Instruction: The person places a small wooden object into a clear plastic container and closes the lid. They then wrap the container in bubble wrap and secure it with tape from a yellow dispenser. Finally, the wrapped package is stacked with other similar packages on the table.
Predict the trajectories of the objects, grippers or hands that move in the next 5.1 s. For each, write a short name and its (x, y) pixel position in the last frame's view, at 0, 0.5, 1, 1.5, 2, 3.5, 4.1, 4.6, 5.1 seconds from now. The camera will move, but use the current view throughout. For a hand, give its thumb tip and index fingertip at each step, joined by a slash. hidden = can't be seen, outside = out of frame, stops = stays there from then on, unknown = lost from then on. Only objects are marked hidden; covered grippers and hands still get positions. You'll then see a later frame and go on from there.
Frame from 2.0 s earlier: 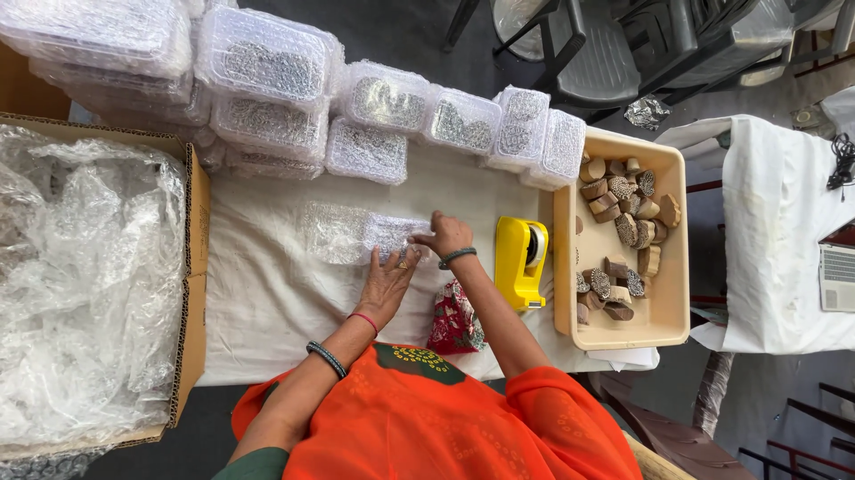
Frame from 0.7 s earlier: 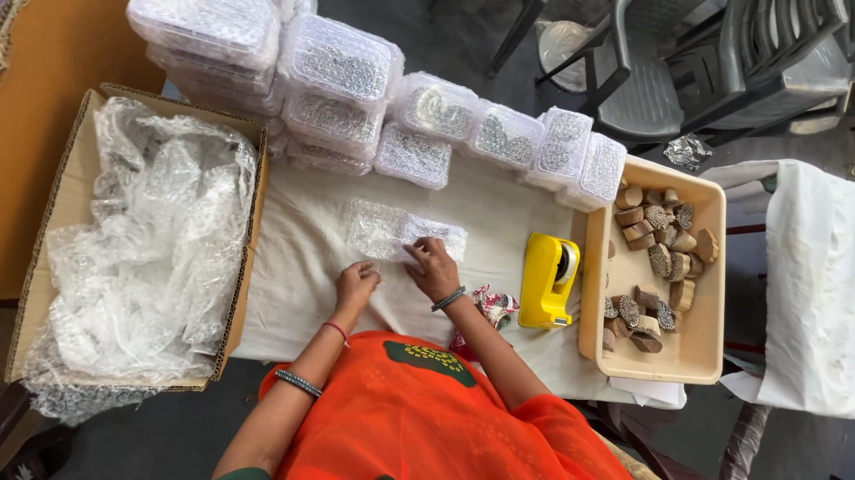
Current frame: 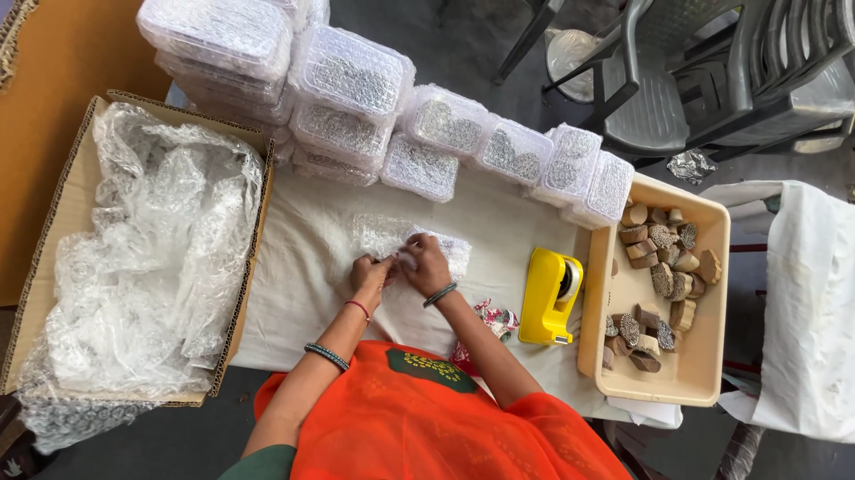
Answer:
bubble wrap sheet: (401, 243) (402, 242) (402, 243) (407, 246) (407, 244) (423, 244) (429, 241) stops
left hand: (395, 253)/(387, 262) (397, 241)/(384, 257) (382, 237)/(382, 236) (398, 222)/(367, 223) (380, 230)/(376, 219) (396, 229)/(392, 221) (413, 238)/(413, 229) (428, 289)/(420, 242) (422, 285)/(417, 237)
right hand: (400, 261)/(401, 249) (406, 233)/(406, 227) (400, 246)/(401, 236) (400, 244)/(401, 239) (397, 255)/(400, 239) (419, 269)/(431, 238) (419, 271)/(415, 245) (425, 244)/(431, 227) (427, 245)/(433, 226)

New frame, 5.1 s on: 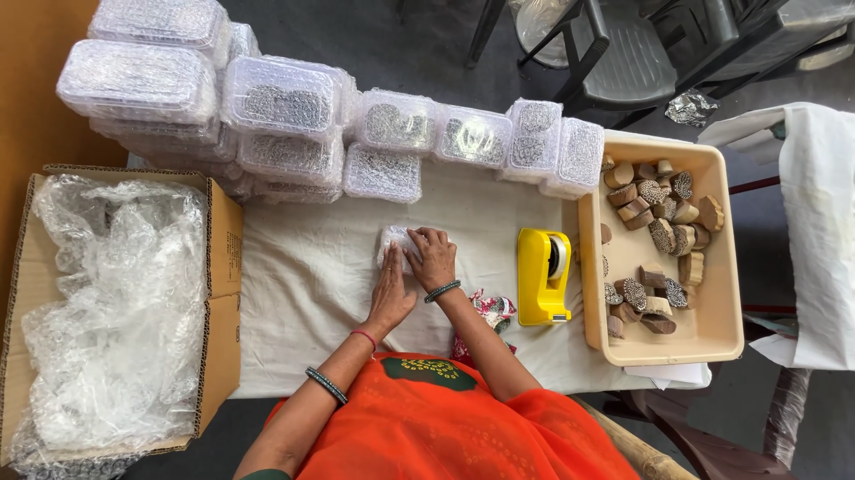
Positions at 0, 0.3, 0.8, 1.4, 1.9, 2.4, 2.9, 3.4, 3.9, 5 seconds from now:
left hand: (409, 290)/(395, 244) (405, 285)/(391, 242) (409, 287)/(400, 248) (387, 265)/(393, 238) (401, 275)/(405, 243) (407, 285)/(407, 240) (379, 251)/(370, 224) (398, 246)/(389, 223) (397, 261)/(400, 233) (403, 256)/(401, 237)
right hand: (406, 250)/(409, 230) (411, 241)/(415, 237) (414, 257)/(404, 244) (404, 269)/(407, 246) (422, 259)/(414, 252) (412, 259)/(413, 240) (414, 262)/(414, 245) (414, 260)/(415, 243) (412, 258)/(413, 241) (438, 259)/(448, 241)

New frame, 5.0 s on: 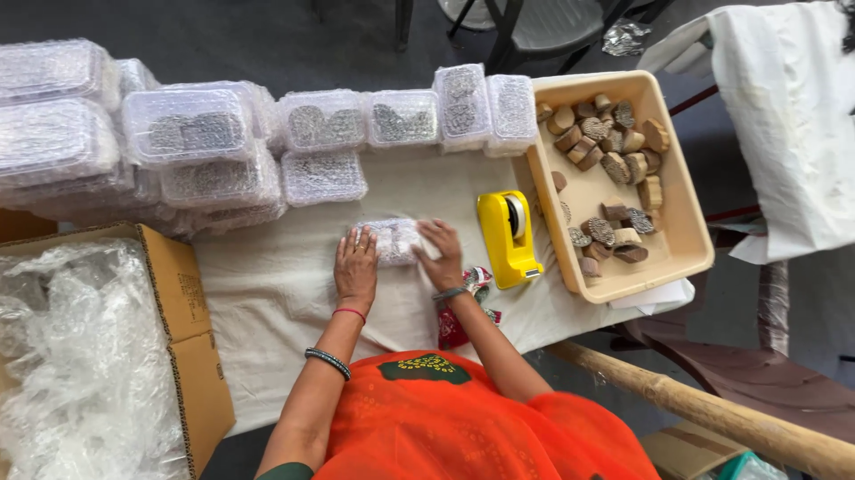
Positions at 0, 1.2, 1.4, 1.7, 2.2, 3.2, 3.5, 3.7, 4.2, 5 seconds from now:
right hand: (412, 246)/(418, 226) (546, 259)/(552, 267) (542, 280)/(544, 290) (537, 276)/(537, 283) (530, 287)/(531, 292) (393, 242)/(404, 236) (393, 244)/(420, 225) (395, 245)/(428, 222) (472, 240)/(475, 231) (543, 262)/(542, 263)

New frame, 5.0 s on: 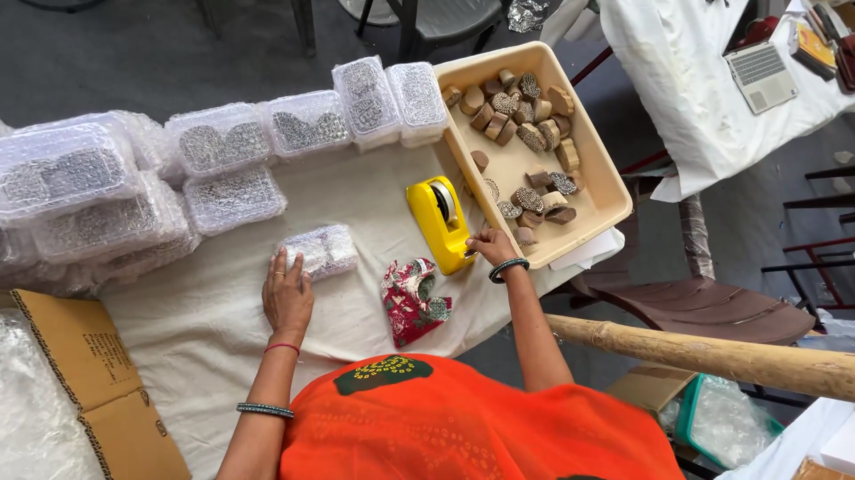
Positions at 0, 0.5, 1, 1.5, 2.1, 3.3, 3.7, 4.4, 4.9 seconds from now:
left hand: (306, 274)/(301, 253) (308, 274)/(298, 253) (308, 275)/(296, 253) (311, 275)/(299, 254) (312, 277)/(301, 256) (289, 273)/(277, 257) (310, 270)/(310, 256) stops
right hand: (468, 241)/(468, 243) (475, 251)/(479, 259) (478, 270)/(482, 272) (319, 244)/(316, 241) (319, 247)/(334, 223) (434, 244)/(435, 241) (467, 238)/(470, 237) (477, 255)/(480, 259) (475, 270)/(474, 272)

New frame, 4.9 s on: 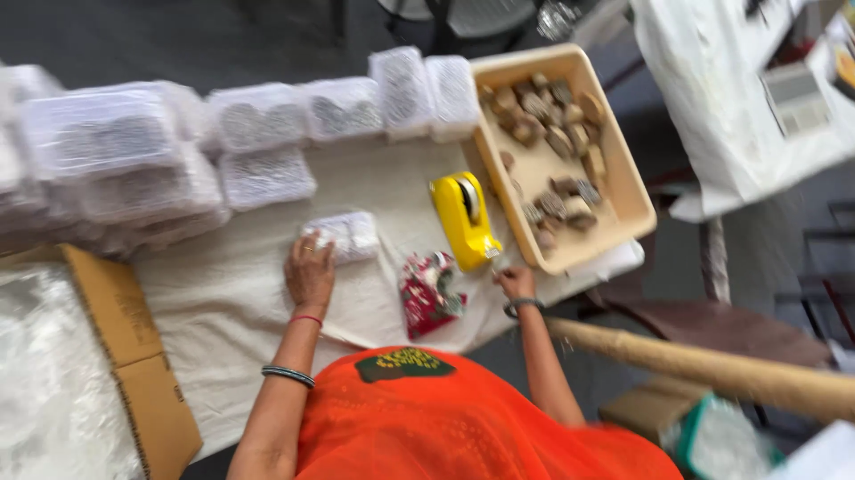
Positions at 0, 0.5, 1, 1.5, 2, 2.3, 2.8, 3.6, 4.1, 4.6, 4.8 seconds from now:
small clear plastic container: (341, 239) (341, 240) (341, 244) (344, 244) (352, 245) (352, 240) (343, 244) (339, 242) (288, 167) (281, 167) (279, 173)
bubble wrap sheet: (341, 239) (341, 240) (341, 244) (344, 244) (352, 245) (352, 240) (343, 244) (339, 242) (288, 167) (281, 167) (279, 173)
left hand: (333, 254)/(332, 241) (334, 260)/(333, 243) (334, 261)/(335, 246) (336, 261)/(337, 246) (312, 248)/(306, 241) (290, 243)/(305, 237) (317, 256)/(299, 246) (307, 252)/(300, 236) (277, 205)/(258, 187) (280, 202)/(262, 194) (281, 199)/(279, 201)
right hand: (495, 273)/(494, 275) (349, 250)/(350, 250) (350, 247)/(356, 247) (353, 249)/(380, 241) (382, 233)/(389, 226) (384, 248)/(384, 221) (379, 236)/(389, 224) (365, 252)/(368, 248) (324, 166)/(330, 166) (309, 160)/(327, 160) (315, 139)/(294, 95)

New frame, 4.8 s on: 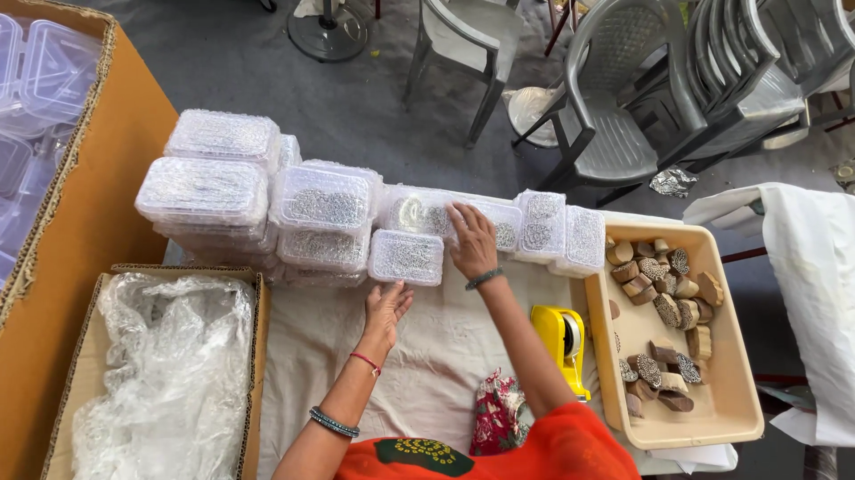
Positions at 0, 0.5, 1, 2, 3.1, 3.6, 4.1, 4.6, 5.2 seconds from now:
large bubble-wrapped container: (322, 200) (322, 200) (322, 200) (322, 200) (325, 203) (316, 203) (320, 202) (318, 208) (293, 188)
left hand: (401, 282)/(396, 279) (400, 270)/(403, 274) (397, 264)/(400, 268) (394, 270)/(390, 277) (328, 255)/(336, 262) (326, 253)/(335, 260) (327, 262)/(332, 267) (328, 368)/(332, 370) (277, 398)/(280, 380)
right hand: (449, 241)/(449, 205) (448, 238)/(430, 188) (451, 239)/(419, 194) (409, 224)/(403, 201) (339, 242)/(339, 186) (329, 239)/(330, 185) (330, 249)/(335, 181) (337, 253)/(345, 197) (490, 408)/(505, 374)

